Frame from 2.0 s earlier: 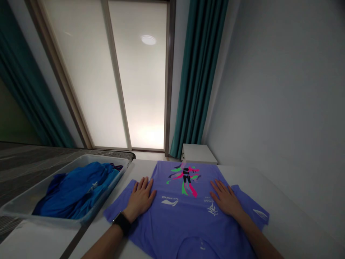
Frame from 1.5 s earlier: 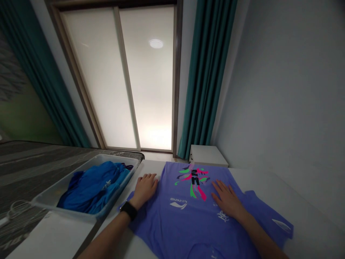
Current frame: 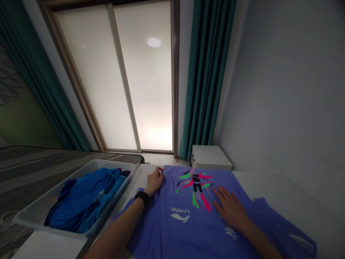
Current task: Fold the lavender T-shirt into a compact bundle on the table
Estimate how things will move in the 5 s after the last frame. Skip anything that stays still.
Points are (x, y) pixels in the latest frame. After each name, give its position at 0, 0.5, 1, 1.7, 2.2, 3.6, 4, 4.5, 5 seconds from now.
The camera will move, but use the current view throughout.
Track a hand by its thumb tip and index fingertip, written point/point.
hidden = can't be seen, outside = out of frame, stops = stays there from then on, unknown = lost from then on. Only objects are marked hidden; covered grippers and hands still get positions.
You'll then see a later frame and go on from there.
lavender printed T-shirt: (201, 214) (204, 208) (201, 204) (200, 204) (202, 206) (205, 217) (205, 218) (202, 218) (200, 218)
left hand: (160, 174)/(163, 172) (160, 173)/(161, 171) (159, 173)/(161, 172) (167, 165)/(168, 166) (171, 163)/(172, 165) (165, 185)/(166, 176) (162, 169)/(166, 164) (171, 169)/(168, 163) (168, 173)/(169, 166)
right hand: (216, 201)/(214, 189) (173, 168)/(172, 168) (165, 168)/(167, 166) (175, 164)/(173, 167) (176, 166)/(175, 167) (203, 180)/(204, 173) (216, 180)/(215, 173) (222, 182)/(224, 174) (217, 181)/(218, 173)

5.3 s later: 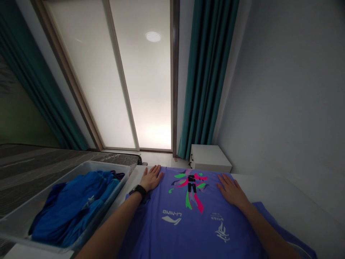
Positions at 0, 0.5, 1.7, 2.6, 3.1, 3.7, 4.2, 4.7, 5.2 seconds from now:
lavender printed T-shirt: (194, 217) (188, 216) (192, 222) (191, 223) (193, 222) (194, 222) (192, 230) stops
left hand: (162, 173)/(162, 166) (156, 176)/(155, 168) (131, 211)/(139, 198) (126, 201)/(137, 188) (123, 213)/(136, 198) (128, 203)/(133, 186) (126, 204)/(137, 189) (131, 210)/(141, 206) (134, 212)/(147, 201)
right hand: (218, 184)/(219, 176) (223, 194)/(223, 183) (229, 220)/(226, 203) (161, 254)/(152, 231) outside outside outside/(122, 258) (125, 258)/(120, 238) (139, 249)/(130, 246)

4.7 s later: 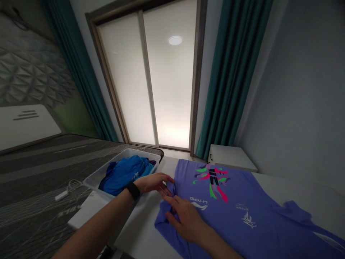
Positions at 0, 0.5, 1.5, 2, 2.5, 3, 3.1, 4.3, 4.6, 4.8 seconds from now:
left hand: (169, 184)/(175, 184) (171, 186)/(178, 181) (174, 180)/(176, 177) (175, 183)/(175, 188) (176, 181)/(176, 185) (176, 184)/(177, 187) (176, 184)/(177, 187) (174, 184)/(176, 188) (175, 183)/(177, 187) (177, 184)/(177, 187)
right hand: (168, 214)/(163, 201) (176, 212)/(169, 209) (197, 201)/(193, 187) (205, 196)/(198, 182) (204, 196)/(196, 187) (206, 193)/(195, 182) (209, 198)/(198, 187) (185, 173)/(186, 168) (196, 177)/(196, 174) (207, 184)/(205, 181)

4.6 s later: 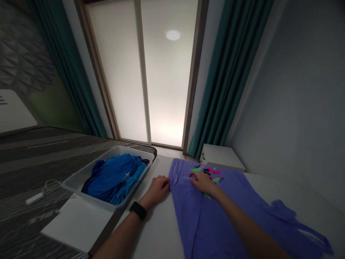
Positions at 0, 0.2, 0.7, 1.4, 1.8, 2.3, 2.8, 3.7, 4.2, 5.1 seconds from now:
left hand: (170, 184)/(171, 188) (172, 185)/(171, 187) (171, 179)/(171, 183) (169, 183)/(169, 187) (168, 182)/(168, 186) (171, 182)/(169, 187) (172, 183)/(169, 187) (177, 182)/(178, 173) (187, 224)/(193, 201) (166, 241)/(170, 243)
right hand: (192, 178)/(191, 174) (203, 184)/(200, 181) (197, 242)/(188, 217) (202, 248)/(185, 243) (207, 258)/outside (209, 190)/(208, 191) (204, 183)/(202, 179) (233, 204)/(232, 191) (236, 206)/(235, 193) (203, 185)/(201, 186)

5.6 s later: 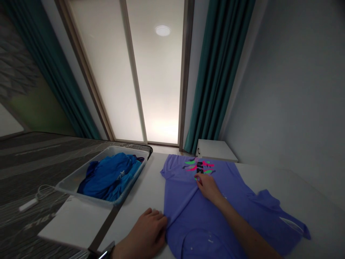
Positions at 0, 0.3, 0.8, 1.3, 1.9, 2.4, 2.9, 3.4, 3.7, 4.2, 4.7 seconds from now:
left hand: (161, 233)/(164, 234) (165, 228)/(160, 232) (157, 225)/(156, 234) (161, 226)/(162, 222) (160, 222)/(160, 228) (159, 201)/(161, 203) (160, 172)/(161, 174) (156, 172)/(157, 175) (159, 172)/(159, 174) (158, 172)/(160, 173) (158, 172)/(158, 175)
right hand: (198, 181)/(194, 179) (198, 179)/(193, 177) (193, 184)/(188, 179) (200, 182)/(196, 183) (203, 182)/(199, 185) (196, 183)/(194, 181) (168, 181)/(166, 171) unknown

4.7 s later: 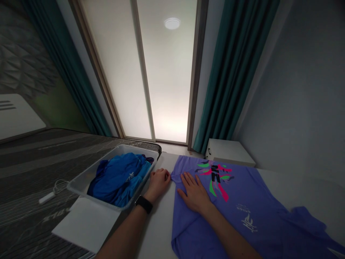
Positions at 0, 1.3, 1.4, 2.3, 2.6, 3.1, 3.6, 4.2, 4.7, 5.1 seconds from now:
left hand: (169, 175)/(169, 178) (200, 203)/(204, 185) (203, 208)/(208, 188) (197, 199)/(199, 182) (187, 191)/(186, 177) (188, 164)/(186, 157) (185, 163)/(179, 156) stops
right hand: (178, 189)/(181, 175) (226, 193)/(223, 182) (226, 193)/(223, 182) (226, 196)/(223, 183) (226, 197)/(223, 183) (226, 191)/(224, 180) (227, 192)/(225, 180) (232, 172)/(234, 166) (238, 172)/(242, 167) (239, 172)/(242, 167)

